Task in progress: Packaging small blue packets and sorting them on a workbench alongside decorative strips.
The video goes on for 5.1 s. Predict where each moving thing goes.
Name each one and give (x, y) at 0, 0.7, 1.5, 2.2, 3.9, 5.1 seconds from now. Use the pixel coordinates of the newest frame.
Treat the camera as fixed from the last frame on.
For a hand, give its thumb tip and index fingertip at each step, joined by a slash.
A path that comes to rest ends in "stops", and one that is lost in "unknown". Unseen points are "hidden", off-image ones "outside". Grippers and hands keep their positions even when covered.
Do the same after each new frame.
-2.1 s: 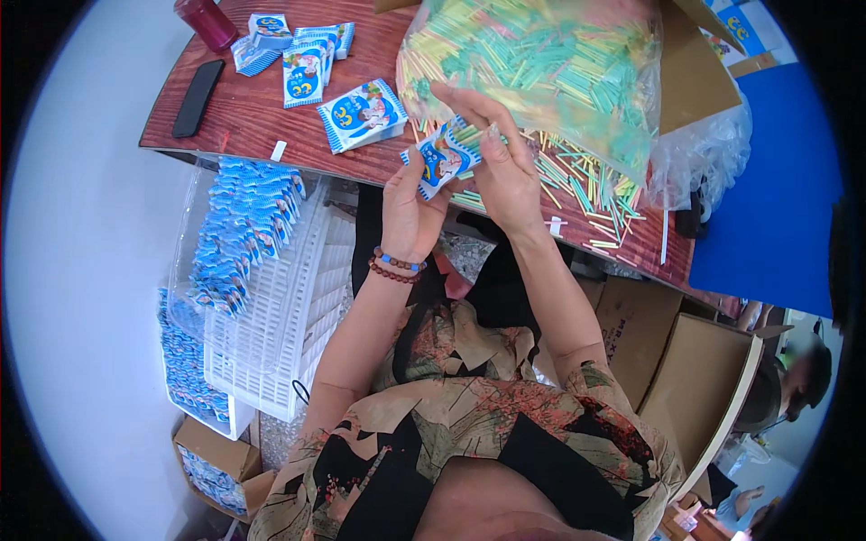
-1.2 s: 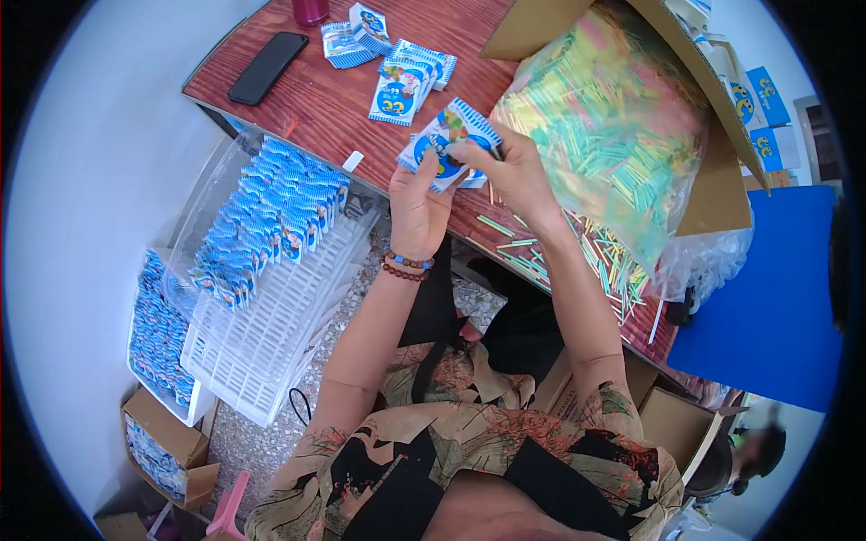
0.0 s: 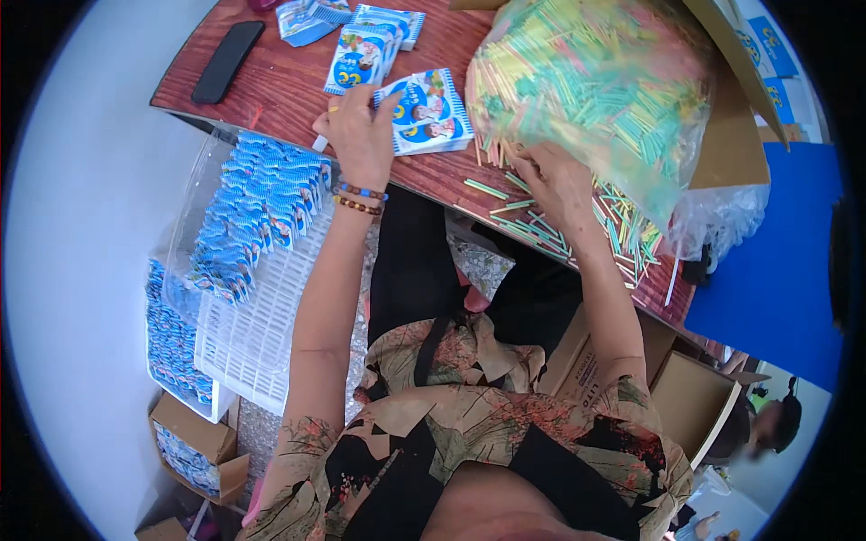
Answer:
blue and white candy packet: (413, 101) (500, 213) (506, 232) (456, 226) (453, 228) (461, 229)
left hand: (396, 99)/(378, 94) (481, 204)/(483, 195) (466, 213)/(475, 210) (419, 217)/(431, 216) (419, 219)/(428, 212) (427, 221)/(435, 217)
right hand: (516, 162)/(522, 155) (510, 211)/(510, 209) (539, 240)/(542, 228) (534, 235)/(538, 219) (581, 211)/(584, 197) (591, 189)/(591, 182)

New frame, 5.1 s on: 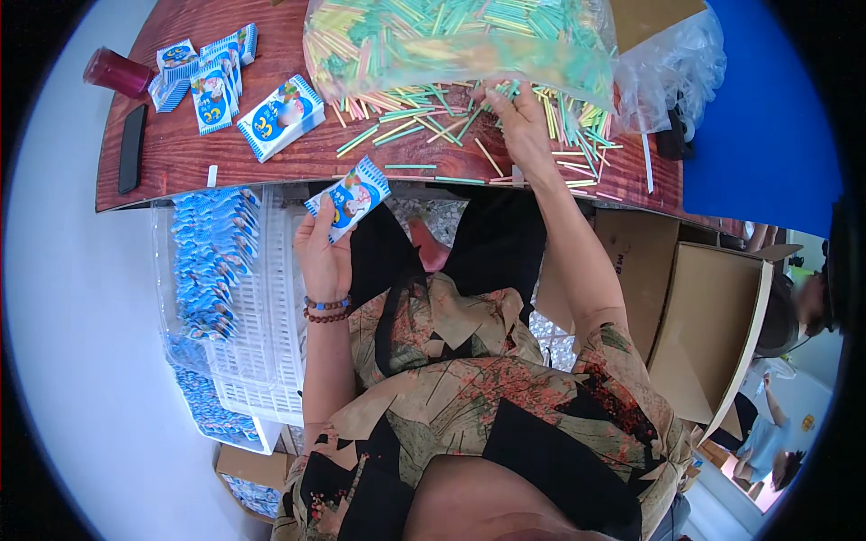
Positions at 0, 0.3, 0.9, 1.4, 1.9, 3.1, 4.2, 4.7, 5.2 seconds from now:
blue and white candy packet: (349, 197) (350, 198) (381, 168) (370, 161) (364, 163) (332, 163) (271, 168) (233, 149) (214, 103)
bunch of colorful candy sticks: (503, 92) (501, 97) (502, 96) (433, 112) (409, 134) hidden hidden hidden hidden
left hand: (324, 203)/(333, 196) (324, 204)/(334, 196) (348, 174)/(363, 169) (338, 168)/(358, 160) (331, 171)/(347, 159) (304, 179)/(321, 159) (268, 178)/(280, 149) (236, 162)/(233, 148) (237, 127)/(216, 119)
right hand: (486, 94)/(484, 86) (483, 102)/(481, 94) (517, 84)/(501, 75) (454, 96)/(442, 87) (406, 131)/(398, 122) (474, 119)/(487, 118) (302, 164)/(282, 145) (241, 135)/(245, 123) (222, 86)/(231, 61)

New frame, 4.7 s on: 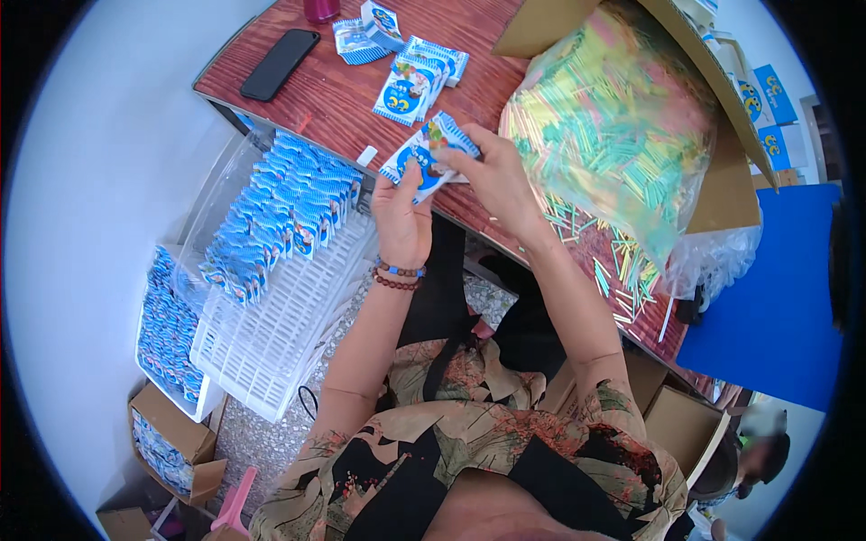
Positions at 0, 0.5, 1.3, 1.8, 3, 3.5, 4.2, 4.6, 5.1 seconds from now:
blue and white candy packet: (430, 156) (406, 94) stops
blue and white candy packet: (462, 153) (462, 153) (463, 146) (485, 181) (508, 263) (501, 250) (490, 248) stops
left hand: (414, 165)/(415, 150) (411, 130)/(398, 109) (444, 136)/(431, 126) (468, 172)/(450, 135) (478, 241)/(490, 244) (470, 235)/(481, 245) stops
right hand: (444, 150)/(446, 141) (417, 84)/(431, 68) (482, 148)/(489, 127) (510, 176)/(508, 160) (523, 262)/(520, 266) (576, 191)/(575, 182) (541, 185)/(554, 172) (552, 191)/(556, 178) (567, 197)/(571, 178)

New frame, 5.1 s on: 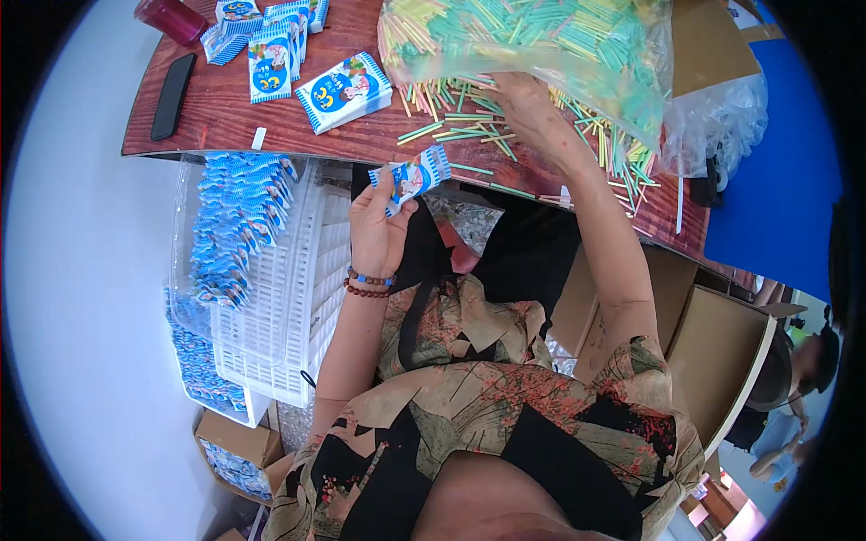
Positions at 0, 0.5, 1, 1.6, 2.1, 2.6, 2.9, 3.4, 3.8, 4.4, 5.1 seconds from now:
blue and white candy packet: (411, 177) (411, 177) (417, 176) (430, 161) (438, 126) (451, 101) (447, 90) (396, 84) (291, 85) (254, 73) (269, 67)
bunch of pink and yellow candy sticks: hidden (536, 85) (533, 94) (540, 98) (520, 81) (509, 71) (492, 69) hidden hidden hidden hidden
left hand: (381, 174)/(396, 174) (381, 174)/(395, 173) (385, 172)/(401, 172) (399, 163)/(415, 164) (393, 126)/(411, 121) (405, 104)/(423, 97) (404, 97)/(421, 87) (373, 103)/(392, 81) (310, 102)/(316, 82) (311, 102)/(282, 98) (317, 86)/(301, 92)
right hand: (494, 88)/(491, 65) (512, 92)/(503, 79) (515, 94)/(519, 70) (544, 88)/(532, 81) (536, 65)/(518, 60) (505, 67)/(486, 59) (511, 54)/(472, 22) (522, 13)/outside (333, 76)/(334, 70) (280, 58)/(295, 31) (361, 63)/(364, 45)

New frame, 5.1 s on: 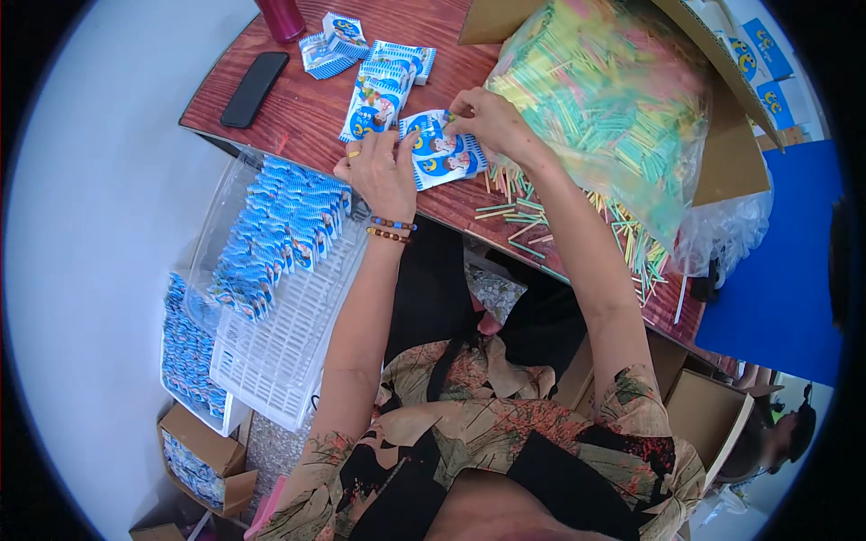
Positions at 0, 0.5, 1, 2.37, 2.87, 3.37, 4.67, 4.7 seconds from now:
blue and white candy packet: (433, 134) (460, 201) (499, 250) (474, 251) (487, 257) stops
left hand: (413, 137)/(397, 137) (430, 183)/(436, 177) (472, 241)/(481, 237) (369, 119)/(379, 117) (461, 241)/(473, 243) (457, 239)/(470, 243) (461, 245)/(470, 244) (461, 245)/(470, 244)
right hand: (453, 128)/(458, 111) (488, 186)/(490, 181) (517, 252)/(515, 253) (546, 204)/(562, 165) (561, 192)/(559, 163) (608, 187)/(613, 184) (587, 220)/(583, 213) (584, 220)/(581, 214)

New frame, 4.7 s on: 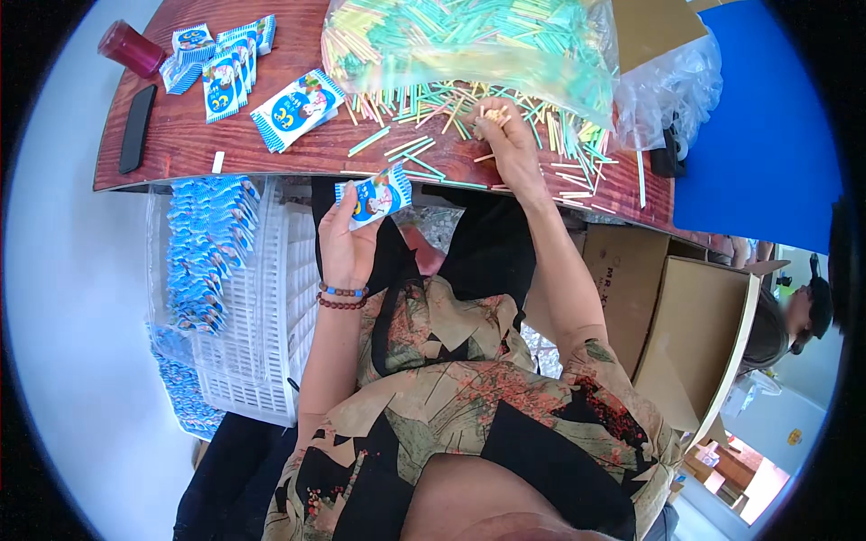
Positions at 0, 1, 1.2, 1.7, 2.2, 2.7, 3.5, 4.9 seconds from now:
blue and white candy packet: (375, 196) (370, 195) (372, 183) (374, 166) (351, 169) (301, 129) (207, 90) (212, 98)
blue and white candy packet: (298, 108) (298, 108) (298, 108) (298, 108) (298, 108) (298, 108) (298, 108) (367, 154)
bunch of yellow and orange candy sticks: (495, 116) (486, 106) (484, 104) (449, 119) (392, 138) hidden hidden hidden
left hand: (349, 190)/(360, 185) (344, 188)/(360, 182) (346, 178)/(367, 173) (350, 168)/(374, 164) (334, 167)/(362, 151) (312, 136)/(333, 111) (243, 120)/(219, 108) (349, 159)/(351, 147)
right hand: (480, 117)/(475, 111) (461, 114)/(447, 101) (462, 111)/(458, 103) (457, 106)/(448, 100) (390, 132)/(378, 118) (352, 98)/(342, 72) (231, 71)/(234, 52) (391, 150)/(390, 146)

